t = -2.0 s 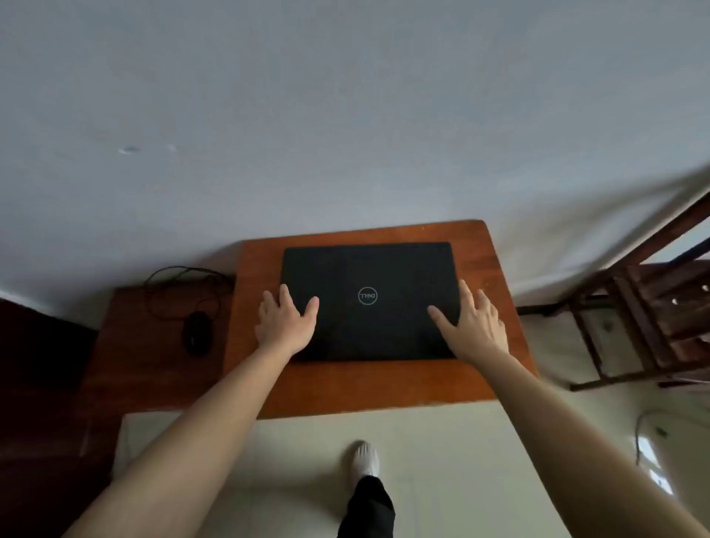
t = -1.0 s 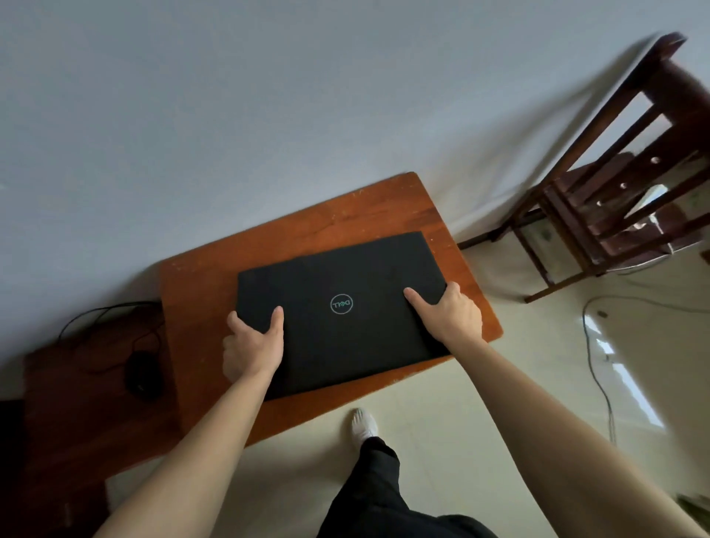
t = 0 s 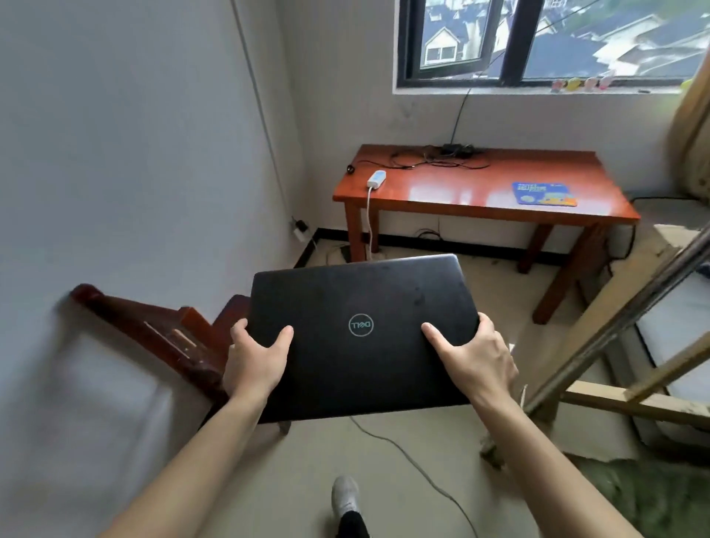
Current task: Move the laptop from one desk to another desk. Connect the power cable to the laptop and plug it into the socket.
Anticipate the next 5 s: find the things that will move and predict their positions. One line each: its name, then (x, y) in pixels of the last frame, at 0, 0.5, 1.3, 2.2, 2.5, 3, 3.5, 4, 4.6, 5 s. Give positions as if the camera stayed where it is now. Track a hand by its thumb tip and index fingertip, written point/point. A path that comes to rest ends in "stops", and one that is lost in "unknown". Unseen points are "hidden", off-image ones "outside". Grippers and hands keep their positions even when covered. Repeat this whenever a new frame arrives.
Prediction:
black Dell laptop: (362, 333) (439, 211) (467, 170) (469, 180) (468, 182) (468, 182) (467, 186) (469, 182) stops
left hand: (287, 324)/(245, 319) (394, 191)/(368, 199) (436, 160)/(420, 167) (442, 172)/(425, 175) (442, 175)/(425, 179) (453, 178)/(426, 174) (452, 178)/(426, 175) (449, 183)/(422, 178) (417, 163)/(405, 164) (408, 167)/(408, 166)
right hand: (429, 322)/(477, 312) (489, 207)/(526, 214) (501, 162)/(522, 171) (499, 175)/(516, 186) (499, 177)/(515, 186) (516, 183)/(517, 183) (526, 182)/(528, 184) (503, 176)/(517, 175) (444, 168)/(449, 162) (441, 170)/(447, 164)

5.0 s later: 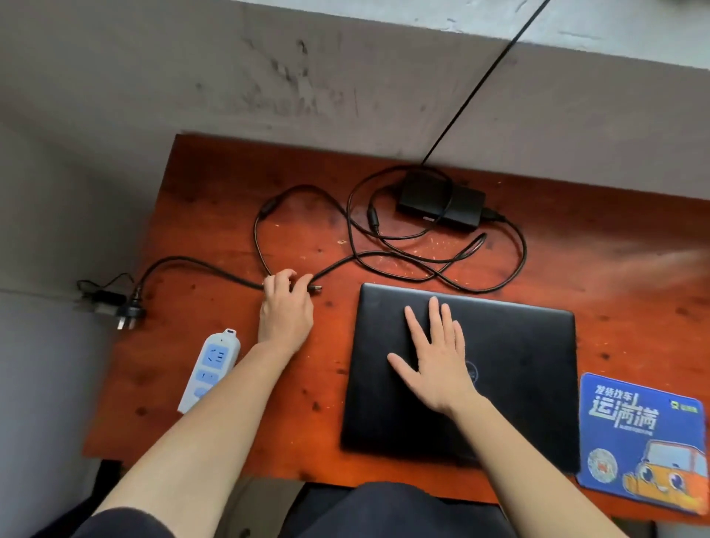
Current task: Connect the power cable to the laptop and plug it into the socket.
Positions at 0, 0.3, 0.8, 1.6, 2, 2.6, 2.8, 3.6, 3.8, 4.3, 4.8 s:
black power adapter with cable: (440, 202) (440, 203) (439, 203) (439, 216) (439, 209) (435, 202) (437, 202) (441, 203) (441, 203) (430, 208) (444, 235)
left hand: (304, 296)/(306, 279) (298, 299)/(289, 285) (327, 306)/(329, 298) (332, 298)/(338, 293) (338, 294)/(343, 292) (337, 296)/(341, 289) (338, 301)/(336, 283) (301, 300)/(297, 265) (211, 300)/(179, 253) (134, 296)/(136, 292) (130, 227)/(136, 220)
right hand: (393, 352)/(411, 306) (358, 333)/(392, 286) (353, 337)/(393, 287) (364, 333)/(394, 297) (364, 333)/(395, 296) (362, 333)/(394, 296) (375, 321)/(396, 294) (367, 272)/(361, 257) (319, 296)/(308, 264) (308, 293)/(302, 284) (258, 118)/(261, 92)

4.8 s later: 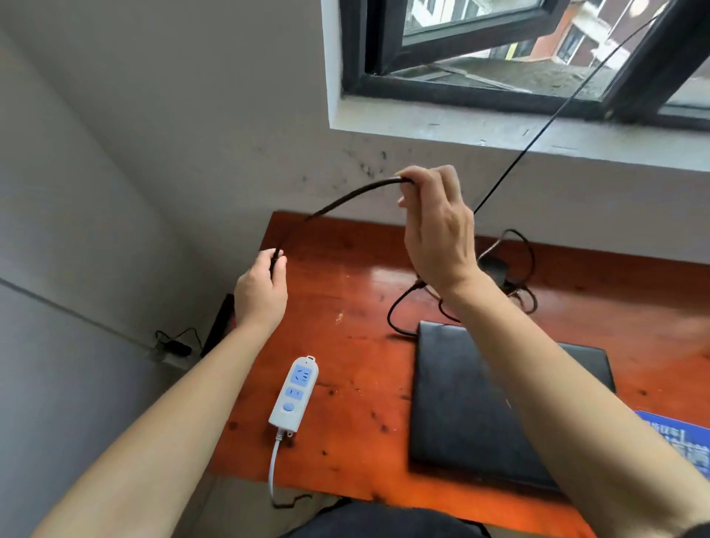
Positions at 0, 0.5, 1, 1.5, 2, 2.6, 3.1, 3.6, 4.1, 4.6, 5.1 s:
black power adapter with cable: (490, 272) (474, 268) (470, 272) (469, 271) (471, 268) (472, 272) stops
white and blue power strip: (294, 394) (294, 394) (294, 394) (297, 392) (282, 395) (282, 377) (295, 372) (304, 372) (298, 366) (297, 367) (305, 371)
left hand: (278, 258)/(276, 256) (296, 295)/(291, 298) (304, 343)/(300, 333) (316, 392)/(272, 364) (299, 412)/(270, 401) (302, 402)/(278, 380) (318, 394)/(300, 365) (297, 352)/(320, 362) (295, 338)/(320, 351) (283, 340)/(315, 353) (297, 343)/(322, 345)
right hand: (413, 181)/(408, 171) (413, 333)/(416, 298) (356, 332)/(346, 306) (369, 350)/(352, 353) (386, 445)/(391, 417) (348, 404)/(343, 387) (368, 361)/(363, 379) (359, 359)/(362, 389) (346, 367)/(349, 359) stops

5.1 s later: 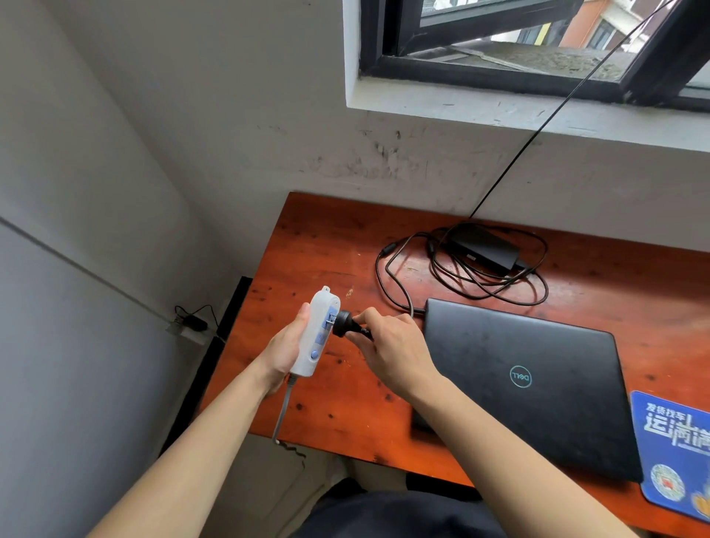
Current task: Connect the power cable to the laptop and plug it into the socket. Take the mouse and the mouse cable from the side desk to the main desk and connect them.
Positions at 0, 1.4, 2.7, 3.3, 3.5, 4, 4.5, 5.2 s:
left hand: (309, 303)/(332, 310) (321, 295)/(333, 341) (325, 353)/(322, 337) (316, 350)/(299, 334) (312, 341)/(295, 325) outside unknown
right hand: (351, 328)/(359, 320) (350, 321)/(364, 324) (395, 355)/(389, 310) (397, 389)/(395, 364) (400, 350)/(397, 341) (277, 452)/(256, 400) unknown

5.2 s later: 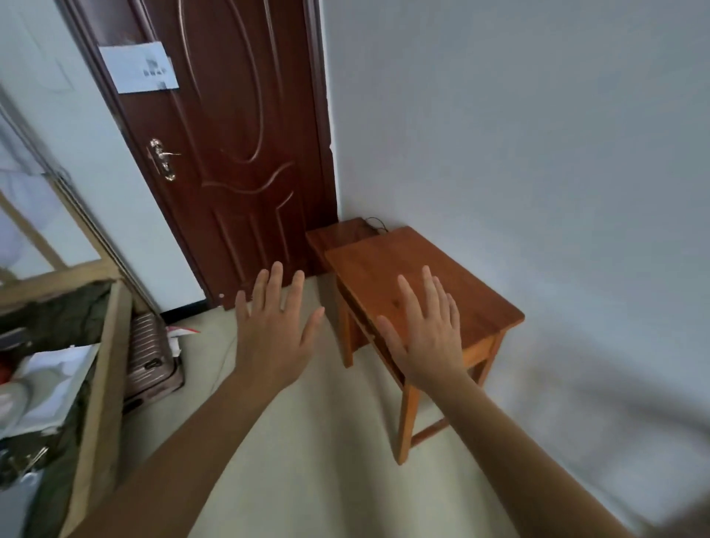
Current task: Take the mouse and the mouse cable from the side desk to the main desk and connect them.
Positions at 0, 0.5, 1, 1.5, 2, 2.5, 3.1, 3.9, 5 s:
black wired mouse: hidden (357, 249) (357, 249) (357, 249) (357, 249) (350, 250) (343, 236) (340, 214) outside
left hand: (316, 309)/(296, 280) (271, 193)/(260, 179) (300, 182)/(297, 174) (331, 184)/(333, 175) (347, 209)/(353, 205) (366, 224)/(371, 222) (348, 213)/(346, 217) (362, 151)/(364, 160) unknown
right hand: (383, 316)/(401, 279) (315, 201)/(327, 182) (339, 199)/(354, 191) (357, 199)/(373, 196) (356, 226)/(377, 225) (344, 245)/(361, 247) (334, 228)/(351, 234) (335, 208)/(353, 204) unknown

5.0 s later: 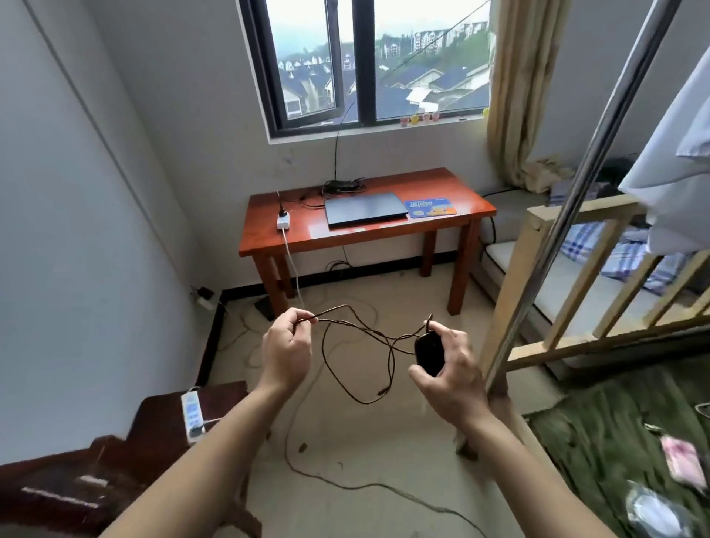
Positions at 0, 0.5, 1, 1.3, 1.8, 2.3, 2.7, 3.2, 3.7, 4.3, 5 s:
black wired mouse: (430, 353) (397, 218) (405, 170) (407, 169) (410, 154) (422, 195) (427, 201) (429, 205) (435, 208) stops
left hand: (304, 321)/(318, 325) (313, 213)/(322, 210) (344, 150)/(349, 148) (353, 160)/(359, 151) (363, 143)/(361, 143) (374, 190)/(373, 195) (378, 165)/(378, 162) (404, 189)/(400, 190) (394, 178)/(394, 177) (347, 158)/(351, 162) (330, 174)/(340, 176)
right hand: (412, 366)/(427, 323) (387, 226)/(395, 204) (396, 174)/(408, 160) (399, 171)/(409, 162) (405, 159)/(410, 148) (415, 194)/(422, 189) (420, 200)/(429, 195) (424, 201)/(431, 197) (420, 192)/(422, 197) (426, 192)/(430, 189) (388, 188)/(389, 191)

